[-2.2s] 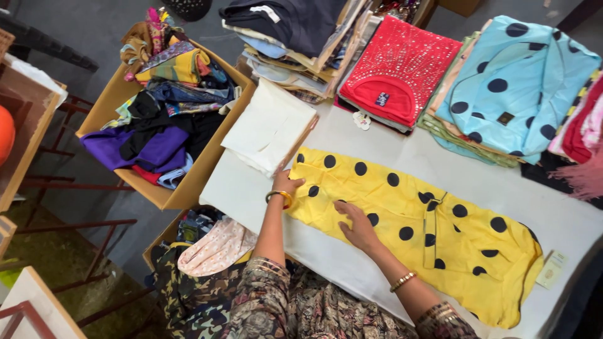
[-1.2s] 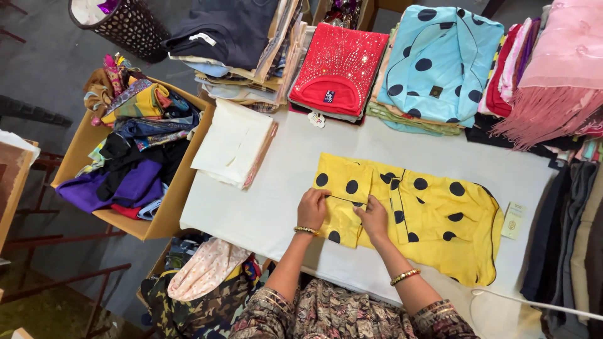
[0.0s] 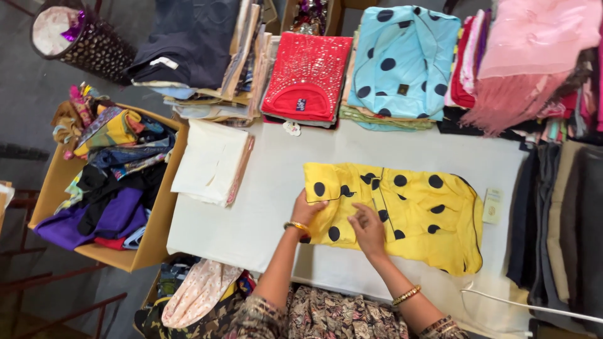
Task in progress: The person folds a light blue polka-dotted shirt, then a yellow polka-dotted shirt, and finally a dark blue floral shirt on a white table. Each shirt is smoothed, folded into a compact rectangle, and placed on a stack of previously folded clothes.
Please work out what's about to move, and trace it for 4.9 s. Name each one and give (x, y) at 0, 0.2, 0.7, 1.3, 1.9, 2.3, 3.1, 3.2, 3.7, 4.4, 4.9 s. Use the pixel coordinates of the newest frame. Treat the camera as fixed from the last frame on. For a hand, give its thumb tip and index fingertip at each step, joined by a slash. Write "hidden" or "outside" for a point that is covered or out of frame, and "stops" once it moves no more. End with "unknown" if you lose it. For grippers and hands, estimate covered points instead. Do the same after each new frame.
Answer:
yellow polka-dotted shirt: (396, 215) (417, 216) (421, 214) (430, 220) (437, 218) (451, 206) (380, 194) (380, 194) (384, 185) stops
left hand: (328, 202)/(322, 190) (374, 211)/(358, 193) (397, 193)/(415, 191) (445, 185)/(454, 179) (462, 193)/(483, 177) (449, 171)/(460, 160) (336, 172)/(340, 169) (342, 155)/(342, 149) (363, 146)/(363, 124) (348, 202)/(342, 191) (350, 208)/(342, 192)
right hand: (350, 217)/(355, 205) (377, 220)/(373, 211) (385, 240)/(405, 217) (457, 256)/(463, 248) (475, 256)/(514, 254) (493, 241)/(511, 223) (430, 208)/(433, 199) (430, 186)/(433, 180) (430, 160)/(443, 147) (417, 217)/(423, 208) (407, 219)/(429, 202)

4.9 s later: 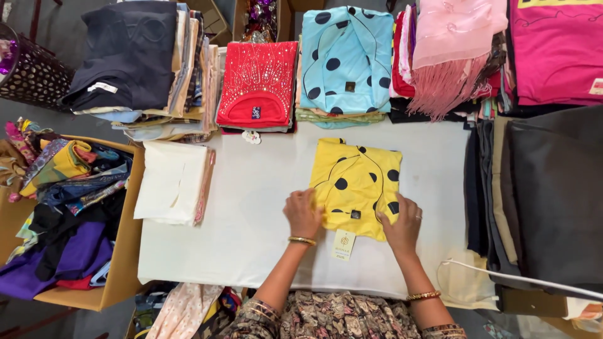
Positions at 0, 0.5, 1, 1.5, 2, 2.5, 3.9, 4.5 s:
left hand: (323, 211)/(313, 196) (320, 207)/(321, 199) (315, 209)/(312, 198) (315, 209)/(311, 197) (319, 207)/(313, 194) (325, 222)/(328, 220) (363, 235)/(374, 228) (303, 188)/(304, 179)
right hand: (377, 214)/(396, 195) (355, 244)/(362, 228) (362, 244)/(342, 227) (358, 214)/(365, 199) (339, 226)/(336, 214) (370, 244)/(366, 227) (382, 216)/(393, 200) (394, 197)/(404, 185)

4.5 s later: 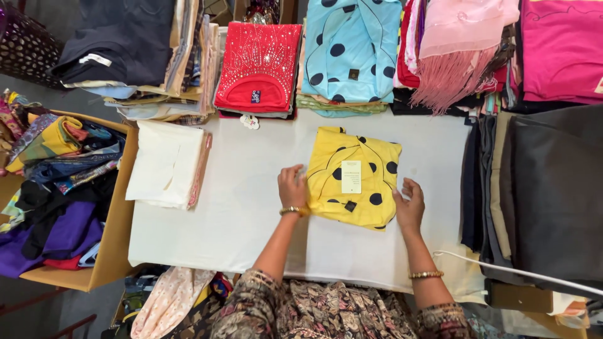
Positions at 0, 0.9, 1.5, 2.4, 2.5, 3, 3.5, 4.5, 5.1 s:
left hand: (304, 178)/(305, 168) (322, 135)/(317, 129) (319, 133)/(316, 123) (325, 119)/(323, 110) (326, 119)/(325, 111) (325, 133)/(319, 108) (322, 156)/(307, 133) (353, 195)/(348, 170) (309, 184)/(305, 171)
right hand: (394, 190)/(405, 179) (405, 143)/(405, 139) (409, 143)/(418, 134) (402, 133)/(409, 125) (404, 133)/(409, 124) (393, 147)/(411, 124) (394, 172)/(412, 157) (391, 186)/(403, 173) (383, 194)/(396, 179)

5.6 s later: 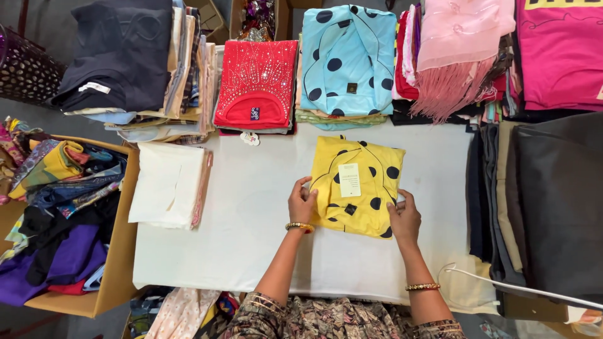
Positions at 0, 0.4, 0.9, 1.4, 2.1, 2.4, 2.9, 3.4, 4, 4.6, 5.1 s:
yellow polka-dotted shirt: (356, 186) (356, 188) (356, 186) (356, 182) (357, 182) (357, 182) (355, 180) (353, 184) (348, 50) (346, 54) (345, 58)
left hand: (317, 192)/(310, 179) (317, 194)/(307, 175) (324, 212)/(323, 196) (321, 200)/(318, 199) (348, 165)/(343, 140) (317, 169)/(319, 154) (325, 180)/(316, 177) (325, 176)/(327, 160) (314, 61)/(313, 43) (313, 81)/(301, 57) (342, 50)/(341, 22)
right hand: (388, 205)/(399, 192) (343, 222)/(342, 204) (357, 224)/(349, 216) (379, 213)/(378, 204) (365, 167)/(377, 146) (382, 182)/(391, 166) (385, 186)/(383, 180) (382, 188)/(383, 170) (387, 65)/(401, 30) (378, 69)/(386, 50) (345, 71)/(358, 42)

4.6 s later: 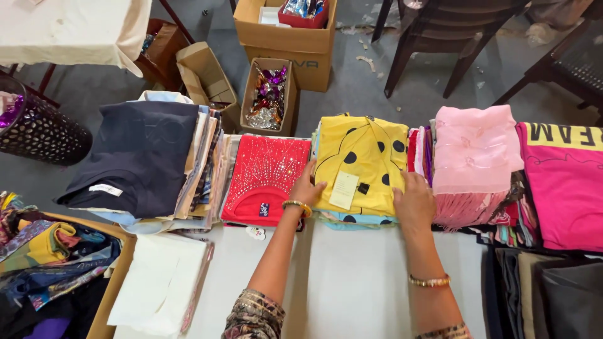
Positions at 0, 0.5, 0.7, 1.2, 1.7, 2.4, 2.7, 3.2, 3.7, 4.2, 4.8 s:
left hand: (325, 182)/(315, 157) (358, 159)/(358, 134) (359, 152)/(359, 127) (354, 152)/(353, 130) (332, 231)/(324, 206) outside/(269, 322) outside outside (126, 327)/(117, 312) (108, 335)/(106, 328) (61, 329)/(54, 331)
right hand: (395, 187)/(403, 170) (359, 178)/(373, 152) (358, 167)/(372, 140) (353, 163)/(365, 139) (372, 240)/(379, 222) (352, 308)/(356, 283) (358, 306)/(361, 278) (337, 318)/(360, 284) (315, 333)/(345, 291) stops

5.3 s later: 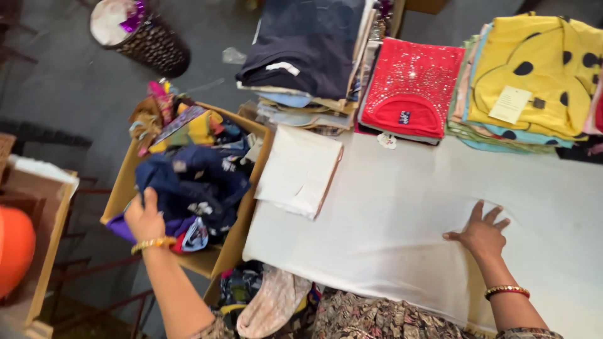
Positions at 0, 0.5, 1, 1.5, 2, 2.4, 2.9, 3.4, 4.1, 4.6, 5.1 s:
dark blue floral shirt: (193, 188) (202, 215) (337, 247) outside (447, 227) (459, 236) (441, 228) (432, 213) (461, 174) (450, 177) (444, 184)
left hand: (152, 190)/(154, 196) (167, 229)/(174, 234) (331, 234)/(330, 214) (469, 187)/(502, 130) (352, 196)/(334, 187) (358, 218)/(349, 197) (414, 204)/(411, 179) (374, 130)/(373, 128) (434, 137)/(438, 122) (400, 223)/(402, 217) (379, 237)/(376, 231)
right hand: (442, 240)/(480, 200) (441, 235)/(470, 200) (445, 248)/(459, 208) outside (453, 307)/(445, 289) (499, 237)/(505, 224) (530, 229)/(533, 224) (546, 268)/(547, 250) (556, 215)/(573, 196) (544, 257)/(558, 235) (565, 270)/(566, 249)

